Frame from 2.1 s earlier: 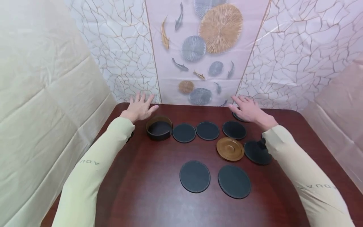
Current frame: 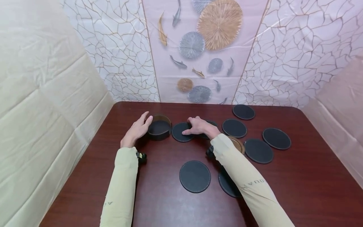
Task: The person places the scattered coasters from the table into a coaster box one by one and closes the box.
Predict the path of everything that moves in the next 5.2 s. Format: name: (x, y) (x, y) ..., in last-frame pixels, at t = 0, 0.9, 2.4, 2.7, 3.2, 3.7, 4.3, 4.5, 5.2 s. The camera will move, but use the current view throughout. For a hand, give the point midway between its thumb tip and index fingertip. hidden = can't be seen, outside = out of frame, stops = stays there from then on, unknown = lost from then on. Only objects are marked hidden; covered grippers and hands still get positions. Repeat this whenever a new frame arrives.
round black coaster: (183, 132) (183, 132) (181, 127) (180, 123) (175, 115) (169, 116) (162, 120) (161, 120) (158, 125)
left hand: (155, 114) (153, 122) unknown
right hand: (189, 127) (191, 128) (190, 118) (191, 115) (187, 110) (180, 111) (174, 115) (173, 116) (170, 121)

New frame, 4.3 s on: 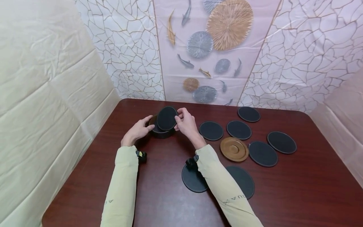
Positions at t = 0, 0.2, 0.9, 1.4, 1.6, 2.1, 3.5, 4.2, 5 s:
round black coaster: (167, 119) (166, 119) (163, 123) (161, 128) stops
right hand: (179, 114) (179, 115) (175, 120) (178, 122) (179, 123) (183, 131) (197, 156) (200, 166) (199, 162)

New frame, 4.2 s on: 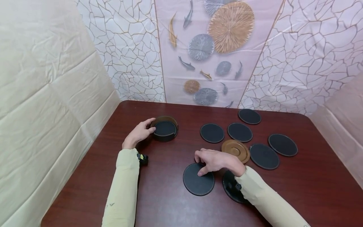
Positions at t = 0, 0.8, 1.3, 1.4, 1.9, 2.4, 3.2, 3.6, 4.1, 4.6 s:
round black coaster: (199, 179) (199, 174) (198, 168) (198, 166) (189, 148) (178, 131) (172, 120) (169, 122) (166, 124) (165, 126)
right hand: (202, 168) (201, 164) (199, 156) (198, 154) (194, 138) (189, 132) (182, 122) (179, 122) (176, 123) (175, 122)

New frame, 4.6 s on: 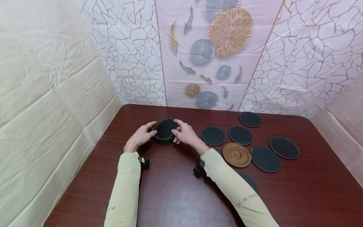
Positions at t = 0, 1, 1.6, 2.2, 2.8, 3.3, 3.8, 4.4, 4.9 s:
right hand: (176, 125) (186, 129) (199, 128) (214, 126) (218, 128) (220, 131) (220, 133) (220, 129) (219, 127)

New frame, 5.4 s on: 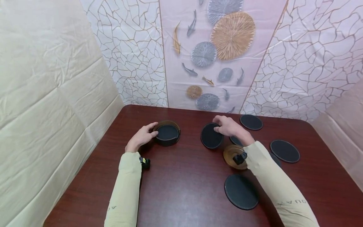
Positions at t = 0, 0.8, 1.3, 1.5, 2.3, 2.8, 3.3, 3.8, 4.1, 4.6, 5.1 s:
round black coaster: (212, 136) (199, 127) (189, 125) (185, 125) (174, 125) (169, 128) (166, 129) (167, 132) stops
right hand: (216, 125) (207, 118) (199, 117) (195, 119) (186, 122) (180, 124) (177, 127) (181, 131) (185, 132) (194, 138) (205, 148)

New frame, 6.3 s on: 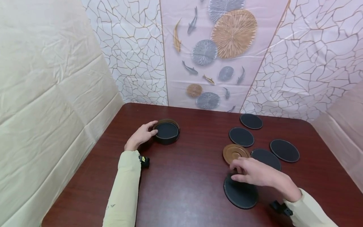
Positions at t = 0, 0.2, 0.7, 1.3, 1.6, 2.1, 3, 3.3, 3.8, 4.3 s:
round black coaster: (241, 191) (241, 191) (241, 191) (241, 191) (241, 191) (241, 191) (246, 188) (243, 184) (233, 171) (214, 157)
right hand: (233, 174) (236, 180) (238, 184) (240, 185) (242, 181) (246, 181) (242, 174) (240, 169) (233, 160) (220, 147)

